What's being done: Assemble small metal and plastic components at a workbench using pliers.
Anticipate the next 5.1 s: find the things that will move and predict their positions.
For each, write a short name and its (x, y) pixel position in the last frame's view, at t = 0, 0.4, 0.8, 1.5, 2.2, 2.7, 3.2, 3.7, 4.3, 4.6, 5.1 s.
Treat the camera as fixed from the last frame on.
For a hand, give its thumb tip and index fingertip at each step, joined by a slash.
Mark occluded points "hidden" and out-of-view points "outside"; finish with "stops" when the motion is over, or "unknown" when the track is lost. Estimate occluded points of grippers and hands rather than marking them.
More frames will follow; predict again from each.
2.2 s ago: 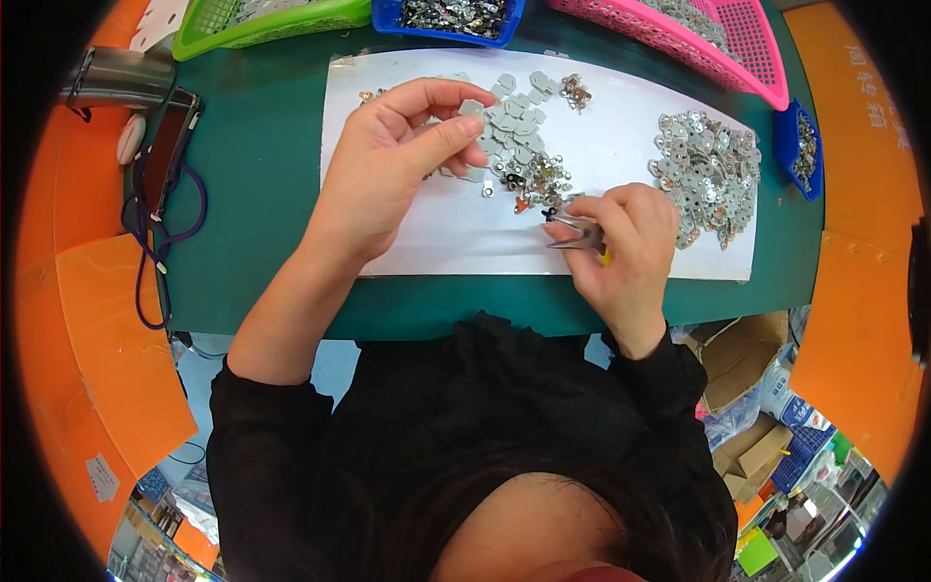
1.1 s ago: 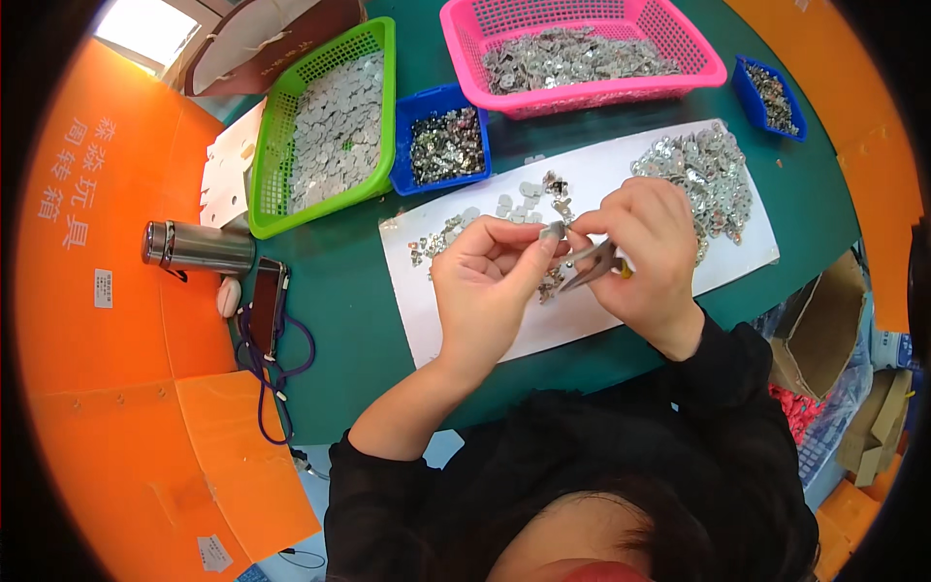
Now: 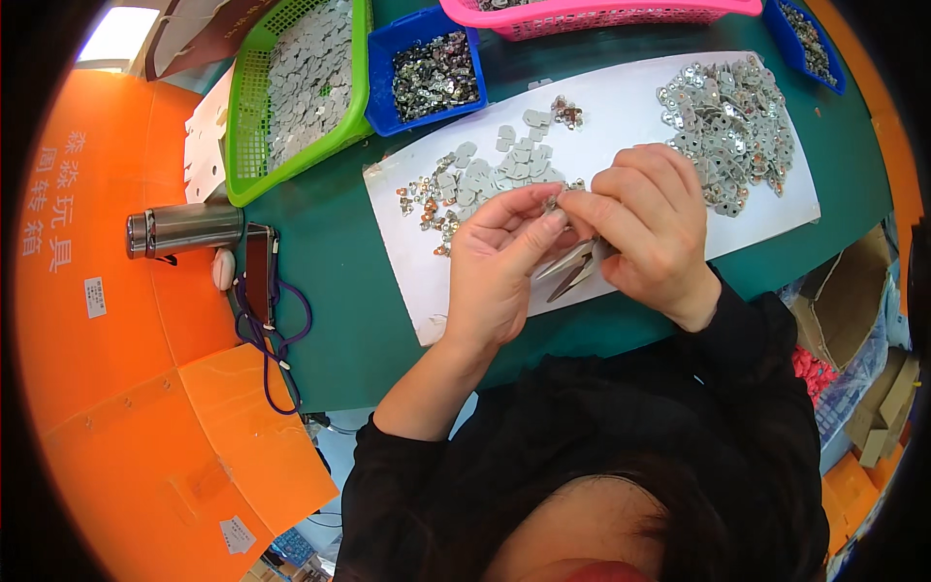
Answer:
needle-nose pliers with yellow handles: (591, 252) (616, 223) (624, 218) (642, 285) (623, 212) (642, 289) (630, 193) (616, 260) (644, 205) (608, 200) (646, 239)
small grey plastic plate: (553, 207) (531, 218) (550, 225) (558, 247) (547, 220) (569, 271) (527, 216) (557, 236) (531, 209) (545, 221) (565, 248)
small shiny metal clip: (557, 199) (557, 208) (557, 216) (568, 241) (552, 215) (571, 253) (535, 207) (563, 228) hidden hidden hidden
left hand: (550, 212)/(549, 181) (528, 221)/(520, 167) (554, 234)/(539, 202) (569, 258)/(547, 213) (545, 228)/(533, 213) (554, 266)/(552, 242) (533, 217)/(520, 203) (550, 236)/(531, 212) (532, 225)/(525, 212) (539, 231)/(539, 221) (576, 262)/(564, 235)
right hand: (592, 219)/(578, 194) (568, 236)/(574, 208) (581, 214)/(581, 193) (594, 252)/(589, 234) (581, 223)/(575, 199) (599, 242)/(587, 237) (581, 205)/(577, 179) (594, 212)/(592, 201) (593, 220)/(591, 196) (572, 228)/(577, 218) (637, 200)/(616, 185)

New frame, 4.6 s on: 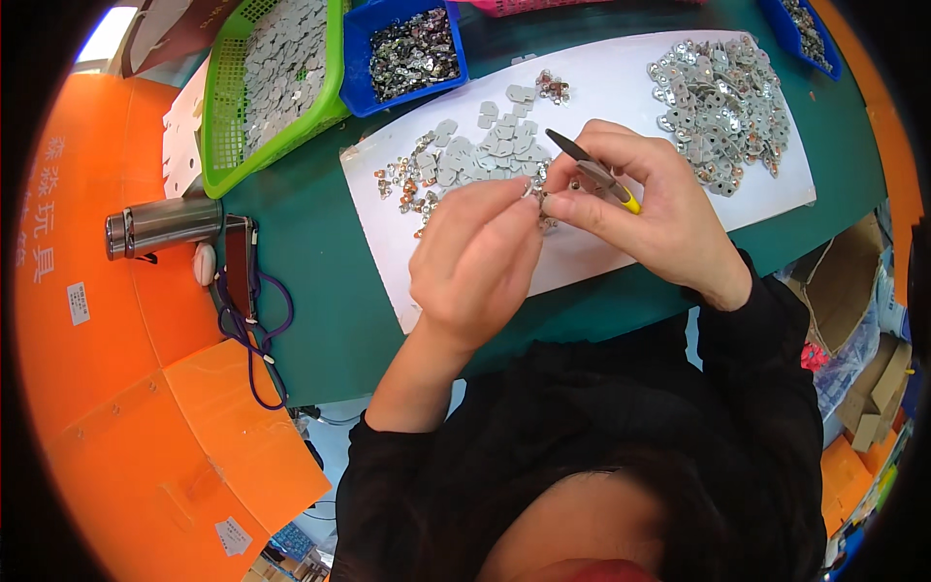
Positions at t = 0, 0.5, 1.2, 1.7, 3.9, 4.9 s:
needle-nose pliers with yellow handles: (602, 179) (644, 219) (633, 204) (658, 196) (600, 261) (643, 220)
small grey plastic plate: (535, 201) (558, 229) (542, 191) (565, 205) (530, 207) (567, 232)
small shiny metal clip: hidden hidden (558, 185) (570, 186) (534, 200) (566, 228)
left hand: (528, 212)/(530, 201) (569, 244)/(556, 215) (542, 207)/(541, 191) (546, 197)/(546, 176) (532, 216)/(536, 184) (553, 247)/(550, 221)
right hand: (564, 208)/(569, 198) (634, 179)/(612, 162) (583, 187)/(578, 164) (586, 184)/(584, 158) (574, 225)/(558, 201) (575, 239)/(578, 226)

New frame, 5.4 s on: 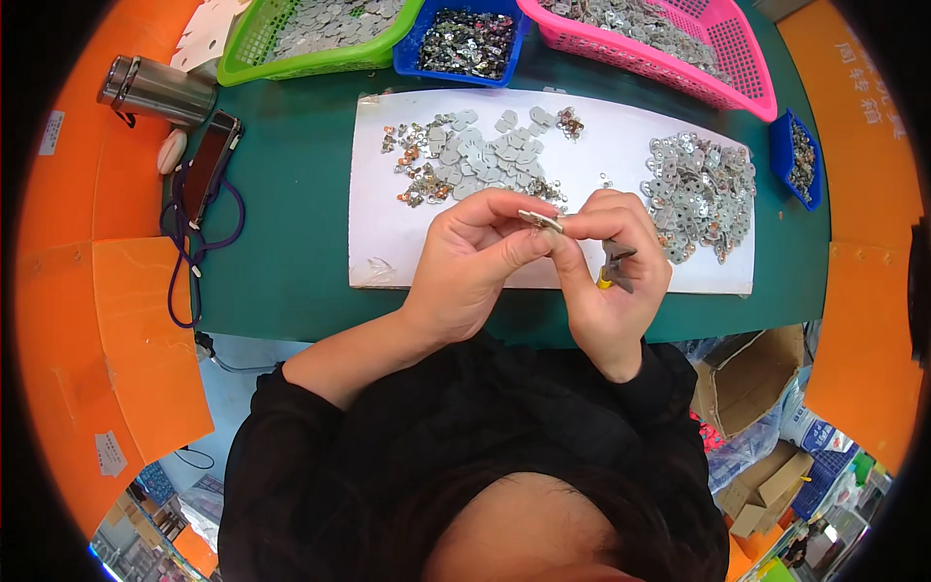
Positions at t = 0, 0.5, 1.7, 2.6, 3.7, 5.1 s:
needle-nose pliers with yellow handles: (611, 268) (593, 314) (584, 283) (574, 271) (593, 286) (541, 286)
small grey plastic plate: (541, 221) (528, 250) (532, 231) (528, 240) (524, 258) (491, 245)
small shiny metal clip: (547, 220) hidden hidden hidden (527, 251) (498, 246)
left hand: (537, 239)/(539, 201) (503, 221)/(524, 236) (503, 232)/(516, 215) (515, 224)/(511, 232) (517, 249)/(515, 241) (489, 231)/(482, 233)
right hand: (550, 233)/(567, 228) (555, 262)/(558, 250) (551, 241)/(560, 229) (528, 241)/(547, 230) (527, 259)/(548, 238) (547, 279)/(529, 329)

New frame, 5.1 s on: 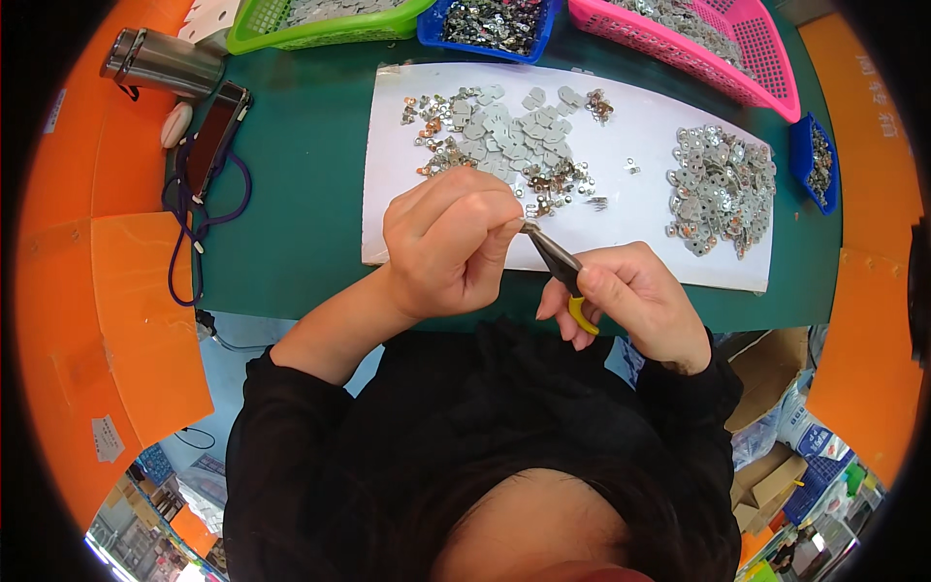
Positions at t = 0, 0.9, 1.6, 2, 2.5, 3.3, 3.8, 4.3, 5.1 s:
needle-nose pliers with yellow handles: (569, 271) (577, 264) (609, 250) (608, 252) (556, 290) (455, 204) (588, 173) (524, 234) (627, 170)
small grey plastic plate: (519, 226) (516, 231) (531, 243) (530, 249) (463, 215) (368, 173) (407, 202) (394, 203) (466, 202)
small shiny metal clip: (527, 227) (523, 233) (538, 237) (538, 242) (470, 207) (372, 164) (383, 177) (394, 191) hidden
left hand: (517, 211)/(512, 212) (510, 221)/(510, 223) (525, 227)/(522, 226) (520, 233)/(519, 239) (492, 299)/(484, 288) (339, 164)/(362, 178) (390, 193)/(404, 202) (374, 195)/(390, 202) (453, 199)/(466, 197)
right hand: (578, 263)/(552, 316) (564, 274)/(567, 271) (608, 266)/(625, 249) (610, 272)/(634, 253) (572, 302)/(592, 274) (482, 193)/(467, 177) (586, 183)/(567, 150) (545, 224)/(518, 195) (559, 183)/(556, 178)

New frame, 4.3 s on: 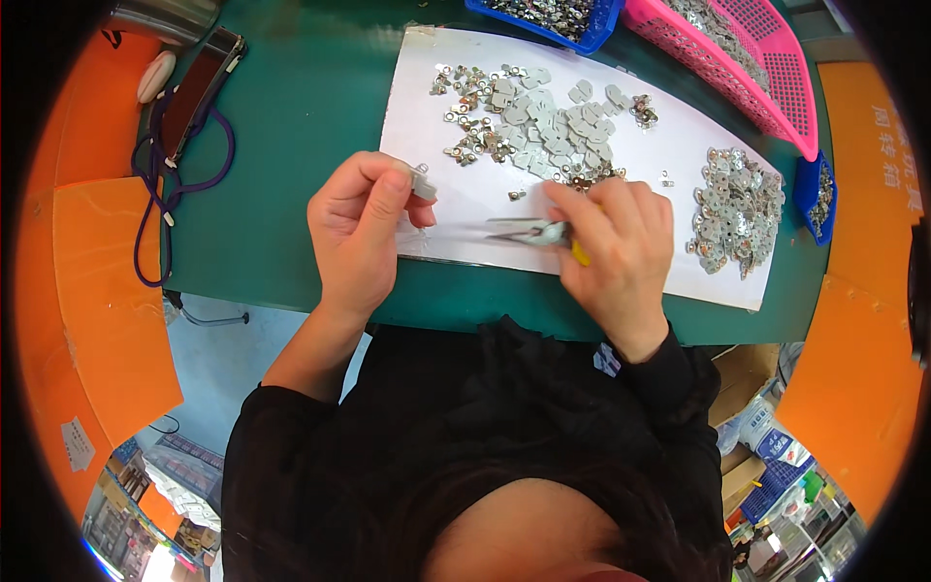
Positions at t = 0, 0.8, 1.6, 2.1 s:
needle-nose pliers with yellow handles: (551, 233) (687, 194) (662, 226) (541, 162)
small grey plastic plate: (420, 185) (516, 198) (419, 112) (439, 150)
small shiny metal clip: (422, 170) hidden (423, 100) (443, 136)
left hand: (398, 173)/(415, 183) (502, 193)/(515, 191) (397, 115)/(423, 117) (418, 147)/(436, 151)
right hand: (571, 225)/(553, 192) (616, 193)/(611, 186) (643, 206)/(640, 183) (564, 166)/(548, 143)

